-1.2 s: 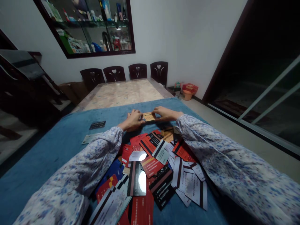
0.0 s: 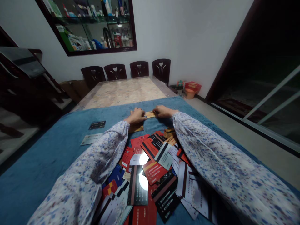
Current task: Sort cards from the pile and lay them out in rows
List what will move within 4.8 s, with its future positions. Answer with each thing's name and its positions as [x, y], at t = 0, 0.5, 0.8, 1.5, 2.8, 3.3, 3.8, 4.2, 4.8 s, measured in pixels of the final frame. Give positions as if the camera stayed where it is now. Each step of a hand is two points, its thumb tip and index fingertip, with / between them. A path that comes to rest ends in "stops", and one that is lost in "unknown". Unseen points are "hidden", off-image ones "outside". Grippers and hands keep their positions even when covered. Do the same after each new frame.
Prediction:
silver card with dark stripe: [165, 155] [165, 155] [165, 155] [165, 155] [165, 155] [165, 155] [157, 152] stops
left hand: [146, 119]/[143, 119] [146, 119]/[146, 116] [145, 119]/[146, 118] [146, 127]/[148, 123] [163, 167]/[166, 160] [157, 164]/[159, 157] [153, 161]/[152, 157] [152, 163]/[148, 159] [149, 158]/[146, 162]
right hand: [157, 116]/[154, 115] [156, 116]/[154, 116] [156, 116]/[154, 115] [156, 118]/[152, 116] [167, 143]/[164, 145] [166, 155]/[161, 151] [162, 155]/[158, 150] [161, 157]/[156, 153] [161, 155]/[159, 154]

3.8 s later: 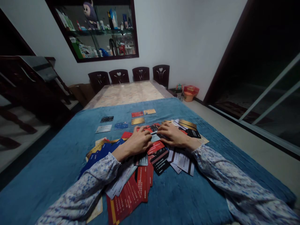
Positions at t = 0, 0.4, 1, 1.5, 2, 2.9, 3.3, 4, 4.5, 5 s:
silver card with dark stripe: [155, 137] [154, 138] [154, 136] [153, 132] [152, 131] [151, 128] [155, 129] [153, 134] stops
left hand: [152, 143]/[152, 141] [151, 144]/[149, 142] [149, 140]/[147, 144] [145, 137]/[149, 137] [143, 134]/[150, 131] [144, 133]/[147, 132] [146, 132]/[149, 134] [148, 134]/[151, 129] [145, 133]/[149, 129] [144, 135]/[148, 130]
right hand: [159, 139]/[156, 136] [158, 140]/[154, 138] [158, 136]/[157, 138] [158, 131]/[156, 131] [159, 129]/[154, 128] [156, 130]/[158, 133] [156, 125]/[156, 126] [152, 130]/[150, 132] [155, 139]/[152, 129] [158, 140]/[153, 129]

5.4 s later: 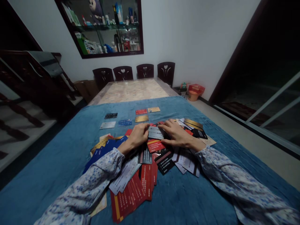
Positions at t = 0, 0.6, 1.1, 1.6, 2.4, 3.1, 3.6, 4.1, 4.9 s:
silver card with dark stripe: [156, 133] [155, 131] [150, 132] [132, 129] [107, 126] [102, 126] [105, 126] stops
left hand: [147, 131]/[151, 128] [149, 137]/[153, 130] [147, 138]/[149, 129] [129, 135]/[133, 126] [106, 132]/[110, 124] [103, 131]/[107, 124] [105, 132]/[108, 125] [104, 131]/[108, 126] [106, 125]/[109, 123]
right hand: [161, 140]/[156, 128] [162, 137]/[157, 127] [159, 138]/[155, 128] [142, 135]/[141, 127] [118, 132]/[120, 127] [114, 130]/[115, 126] [115, 130]/[116, 127] [115, 127]/[115, 126] [123, 118]/[123, 118]

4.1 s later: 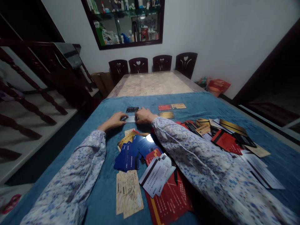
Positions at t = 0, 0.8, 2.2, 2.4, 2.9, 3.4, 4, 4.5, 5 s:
left hand: [126, 123]/[128, 119] [128, 118]/[130, 116] [166, 124]/[165, 124] [165, 124]/[166, 123] [160, 119]/[162, 122] [160, 118]/[162, 115] [165, 126]/[167, 123] [160, 120]/[163, 122] [158, 120]/[162, 121]
right hand: [137, 121]/[136, 119] [147, 111]/[146, 112] [176, 121]/[173, 120] [176, 122]/[173, 121] [174, 119]/[171, 120] [174, 115]/[168, 116] [175, 116]/[168, 117] [175, 114]/[170, 117] [173, 120]/[168, 120]

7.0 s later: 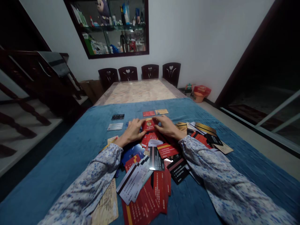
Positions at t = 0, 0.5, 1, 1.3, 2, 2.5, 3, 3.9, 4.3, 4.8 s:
red card with gold emblem: [149, 125] [150, 125] [151, 124] [155, 120] [168, 113] [168, 115] stops
left hand: [145, 132]/[146, 122] [144, 131]/[145, 122] [146, 131]/[147, 122] [149, 127]/[149, 120] [161, 120]/[160, 116] [162, 121]/[161, 119] [162, 121]/[160, 121] stops
right hand: [155, 126]/[151, 120] [154, 130]/[151, 120] [156, 129]/[152, 120] [160, 125]/[155, 116] [171, 118]/[167, 113] [172, 121]/[167, 116] [173, 122]/[168, 119] [170, 120]/[167, 120] stops

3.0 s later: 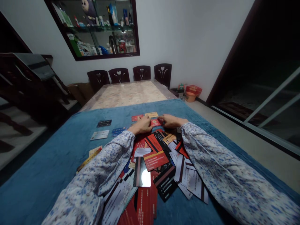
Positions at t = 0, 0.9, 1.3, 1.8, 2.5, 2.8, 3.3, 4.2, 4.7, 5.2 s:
left hand: [152, 126]/[150, 126] [150, 126]/[150, 127] [150, 126]/[151, 126] [151, 126]/[150, 128] [154, 128]/[155, 127] [158, 129]/[160, 128] [175, 133]/[176, 132] [184, 132]/[188, 134] [182, 132]/[182, 136] [182, 129]/[180, 134]
right hand: [163, 126]/[159, 123] [160, 125]/[158, 124] [161, 125]/[158, 124] [160, 125]/[158, 124] [168, 124]/[163, 121] [177, 122]/[172, 122] [196, 129]/[192, 127] [195, 134]/[193, 134] [193, 135]/[188, 136] [196, 133]/[189, 132]

